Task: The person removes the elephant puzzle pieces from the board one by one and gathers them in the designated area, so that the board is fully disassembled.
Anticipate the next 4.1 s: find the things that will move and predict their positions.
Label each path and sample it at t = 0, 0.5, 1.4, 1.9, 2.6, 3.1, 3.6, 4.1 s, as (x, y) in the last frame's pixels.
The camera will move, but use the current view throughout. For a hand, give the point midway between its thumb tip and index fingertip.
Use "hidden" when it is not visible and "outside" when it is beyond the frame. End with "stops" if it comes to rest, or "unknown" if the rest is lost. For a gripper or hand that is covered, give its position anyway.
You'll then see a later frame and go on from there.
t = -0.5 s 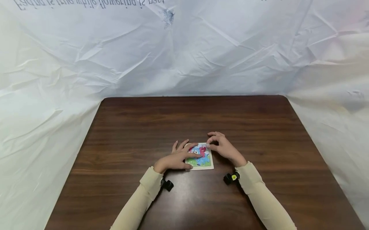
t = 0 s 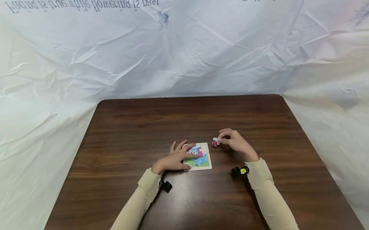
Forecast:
white and magenta corner puzzle piece: (216, 142) (227, 145) (233, 146) (233, 146) (233, 147) (233, 147) (233, 147) hidden
pale blue edge puzzle piece: (197, 149) (197, 149) (197, 149) (197, 149) (197, 149) (197, 149) (198, 149) (208, 138)
right hand: (220, 142) (231, 144) (236, 145) (218, 136) (200, 151) (201, 150) (201, 150) (214, 142)

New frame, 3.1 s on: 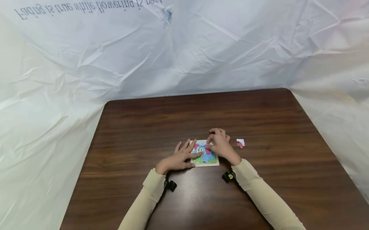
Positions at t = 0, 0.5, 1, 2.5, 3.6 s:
pale blue edge puzzle piece: (204, 146) (205, 146) (214, 135) (230, 142) (228, 143)
right hand: (208, 147) (208, 147) (221, 139) (237, 143) (230, 138)

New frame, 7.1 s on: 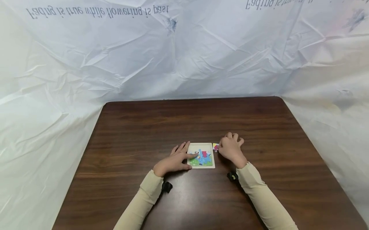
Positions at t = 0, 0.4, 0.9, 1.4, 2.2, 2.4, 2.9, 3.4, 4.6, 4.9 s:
magenta elephant ear puzzle piece: (207, 155) (207, 155) (208, 155) (208, 155) (215, 149) (222, 147) (239, 156) (240, 159) stops
left hand: (196, 162) (197, 161) (203, 171) (205, 174) (203, 174) (203, 174) (198, 169) (196, 168) unknown
right hand: (223, 149) (211, 153) (211, 156) (213, 155) (222, 149) (229, 148) (245, 157) (245, 159) (210, 150) (206, 157)

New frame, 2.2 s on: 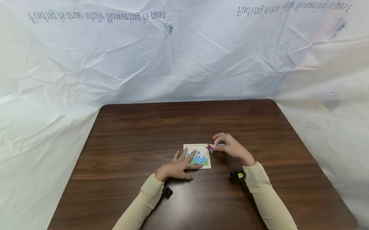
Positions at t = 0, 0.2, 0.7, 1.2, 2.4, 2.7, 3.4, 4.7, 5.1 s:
magenta elephant ear puzzle piece: (210, 148) (217, 147) (233, 155) (234, 158) stops
blue elephant face puzzle piece: (197, 155) (197, 155) (197, 155) (197, 155) (197, 155) (197, 155) (196, 155) (223, 155) (223, 157)
left hand: (199, 173) (199, 173) (194, 169) (192, 167) unknown
right hand: (217, 149) (224, 148) (240, 156) (240, 158) (206, 150) (202, 156) (199, 154) (228, 155) (228, 156)

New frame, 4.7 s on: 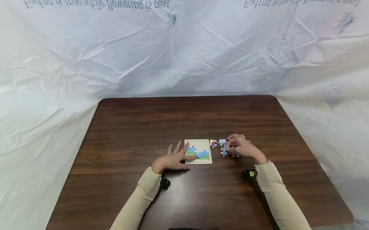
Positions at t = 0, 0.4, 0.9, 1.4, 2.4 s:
right hand: (230, 151) (229, 152) (227, 143) (214, 133) (195, 150)

